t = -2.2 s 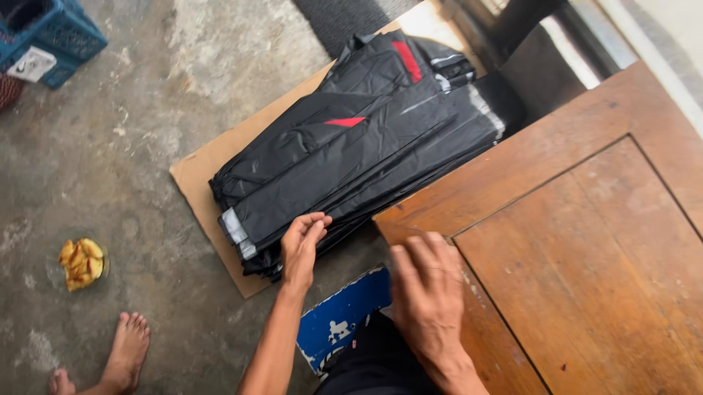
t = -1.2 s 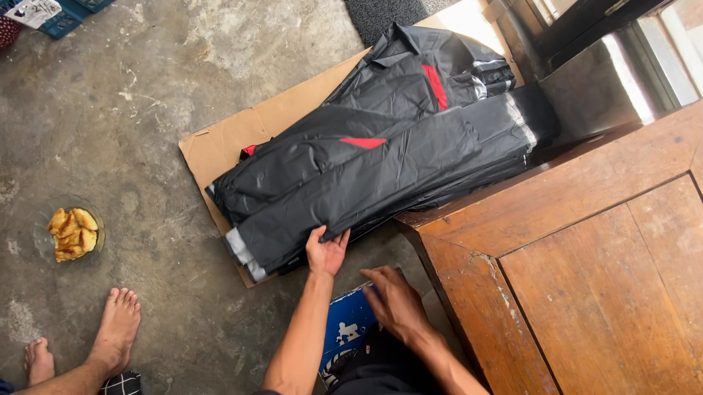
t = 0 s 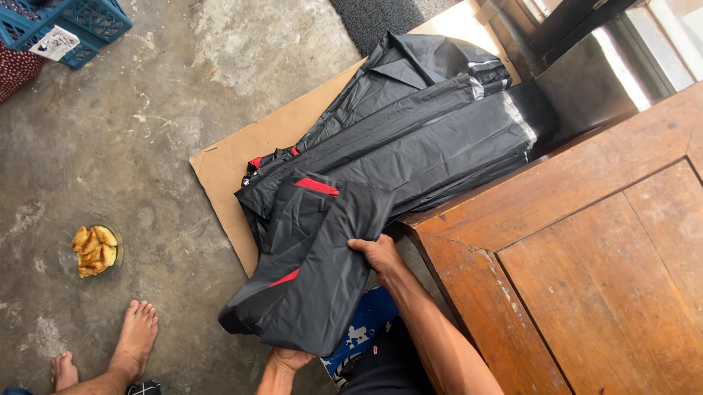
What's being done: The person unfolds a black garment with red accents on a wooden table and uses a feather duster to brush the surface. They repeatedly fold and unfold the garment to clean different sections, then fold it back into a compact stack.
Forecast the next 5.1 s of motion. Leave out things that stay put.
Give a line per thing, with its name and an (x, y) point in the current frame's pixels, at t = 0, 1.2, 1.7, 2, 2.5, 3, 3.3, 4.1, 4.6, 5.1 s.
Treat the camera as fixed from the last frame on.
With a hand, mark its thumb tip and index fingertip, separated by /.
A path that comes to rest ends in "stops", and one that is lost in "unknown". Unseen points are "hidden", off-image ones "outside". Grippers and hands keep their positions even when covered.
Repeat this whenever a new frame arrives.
black garment with red accents: (310, 263) outside outside outside outside outside outside outside outside outside
left hand: (300, 341)/(307, 322) outside/(658, 385) outside outside outside outside outside outside outside outside
right hand: (348, 241)/(358, 238) outside outside outside outside outside outside outside outside outside

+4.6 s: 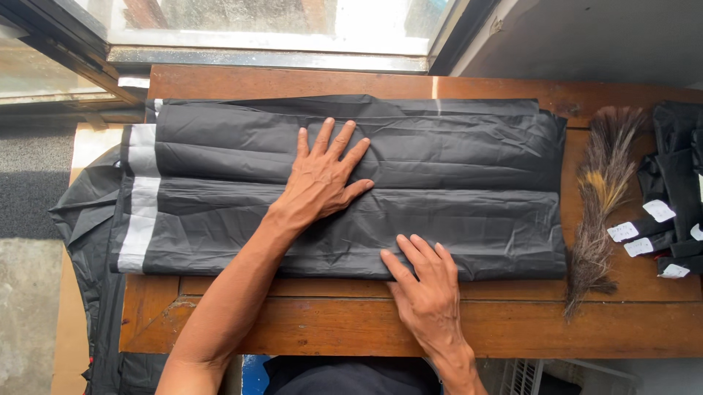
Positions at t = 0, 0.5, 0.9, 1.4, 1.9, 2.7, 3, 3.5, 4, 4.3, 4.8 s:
brown feather duster: (600, 195) (600, 195) (573, 202) (555, 211) (403, 208) (426, 211) (510, 205) (424, 197) (464, 182) (515, 182) (552, 176)
left hand: (370, 183)/(367, 140) (433, 190)/(432, 137) (396, 184)/(396, 133) (425, 189)/(414, 135) (399, 156)/(391, 123) (390, 144)/(399, 127) (433, 173)/(439, 140) (411, 203)/(394, 167) (422, 213)/(414, 162) (400, 213)/(395, 165) (372, 187)/(366, 143)
right hand: (396, 275)/(386, 253) (553, 291)/(587, 269) (544, 290)/(576, 267) (530, 288)/(554, 261) (420, 281)/(426, 255) (444, 274)/(447, 245) (507, 273)/(514, 243) (451, 253)/(450, 225) (473, 240)/(472, 214) (501, 245)/(513, 221) (532, 240)/(546, 218)

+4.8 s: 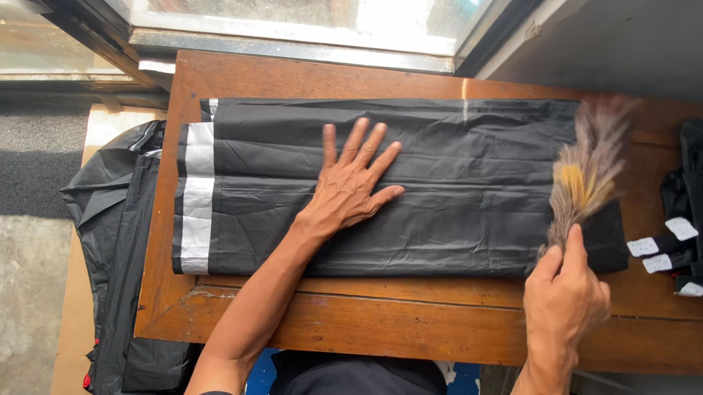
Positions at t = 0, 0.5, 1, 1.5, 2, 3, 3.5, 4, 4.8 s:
brown feather duster: (580, 187) (528, 179) (321, 196) (243, 218) (464, 161) (453, 198) (421, 235) (551, 191) (505, 204)
left hand: (402, 188)/(399, 143) (353, 160)/(352, 127) (256, 129)/(270, 117) (172, 117)/(212, 92) (285, 140)/(256, 103) (373, 134)/(373, 96) (411, 120)/(409, 120) (410, 113)/(407, 118) (408, 112)/(409, 113)
right hand: (561, 251)/(576, 229) (508, 243)/(521, 218) (356, 257)/(348, 225) (265, 279)/(256, 248) (444, 226)/(462, 197) (448, 265)/(458, 234) (432, 303)/(438, 280) (522, 249)/(537, 230) (513, 263)/(517, 241)

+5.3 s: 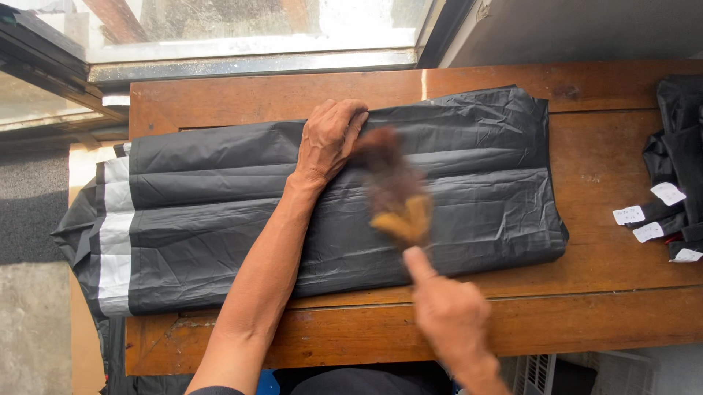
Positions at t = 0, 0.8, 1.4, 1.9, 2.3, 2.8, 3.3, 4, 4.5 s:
brown feather duster: (401, 217) (498, 210) (369, 226) (348, 241) (391, 223) (347, 208) (156, 211) (360, 207) (371, 251)
left hand: (362, 115)/(362, 113) (363, 127)/(360, 119) (392, 143)/(374, 137) (367, 135)/(370, 130) (373, 116)/(376, 105) (395, 286)/(381, 243) (213, 251)/(185, 221) (347, 236)/(351, 224) (321, 182)/(303, 135)
right hand: (421, 278)/(413, 251) (481, 290)/(498, 256) (374, 294)/(364, 257) (303, 331)/(336, 324) (399, 300)/(408, 266) (394, 202)/(390, 182) (396, 190)/(405, 169) (353, 234)/(378, 200) (398, 316)/(393, 281)

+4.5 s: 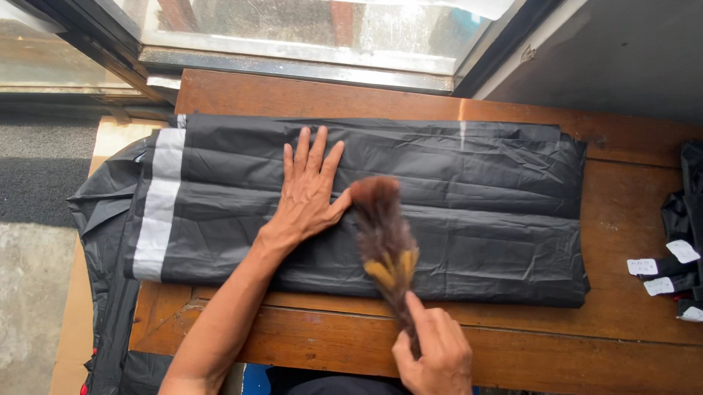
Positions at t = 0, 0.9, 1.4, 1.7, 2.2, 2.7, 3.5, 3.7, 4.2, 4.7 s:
brown feather duster: (391, 263) (584, 284) (520, 263) (442, 248) (508, 263) (561, 280) (423, 266) (368, 253) (242, 249) (247, 231)
left hand: (350, 189)/(342, 143) (366, 186)/(358, 212) (343, 293)/(351, 243) (398, 326)/(422, 268) (434, 312)/(446, 259) (436, 311)/(449, 262) (387, 316)/(373, 266) (373, 319)/(345, 268) (313, 368)/(246, 305) (219, 246)/(185, 200)
right hand: (409, 331)/(410, 295) (517, 335)/(537, 324) (502, 325)/(524, 298) (437, 314)/(451, 286) (492, 330)/(512, 307) (545, 342)/(557, 322) (432, 325)/(436, 298) (407, 307)/(396, 282) (289, 295)/(271, 271) (270, 296)/(260, 267)

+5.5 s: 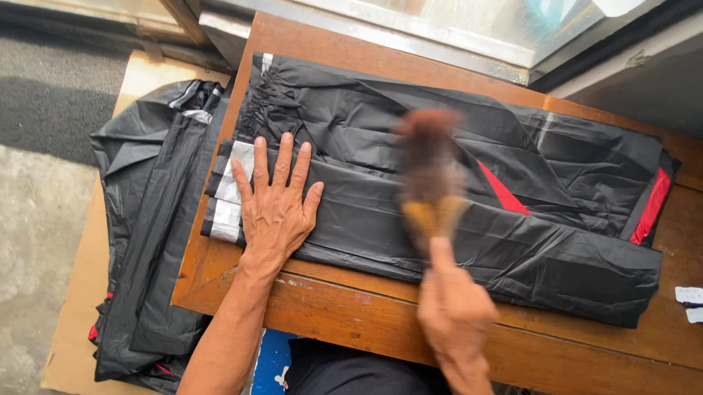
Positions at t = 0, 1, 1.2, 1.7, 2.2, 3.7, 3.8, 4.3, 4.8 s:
black garment with red accents: (442, 189) (442, 189) (442, 189) (461, 195) (439, 187) (442, 214) (452, 221) (496, 288) (496, 288)
brown feather duster: (432, 206) (680, 291) (687, 307) outside (686, 326) (497, 187) (530, 174) (513, 282) (477, 367)
left hand: (320, 183)/(308, 144) (370, 232)/(358, 174) (413, 267)/(423, 248) (439, 243)/(427, 259) (453, 112)/(447, 104) (386, 275)/(400, 261) (439, 314)/(452, 305) outside/(462, 393) (347, 338)/(376, 314)
right hand: (436, 272)/(441, 241) (627, 337)/(666, 332) (614, 332)/(621, 336) (620, 339)/(623, 338) (610, 334)/(613, 338) (564, 252)/(554, 233) (590, 229)/(596, 226) (555, 319)/(566, 322) (515, 387)/outside

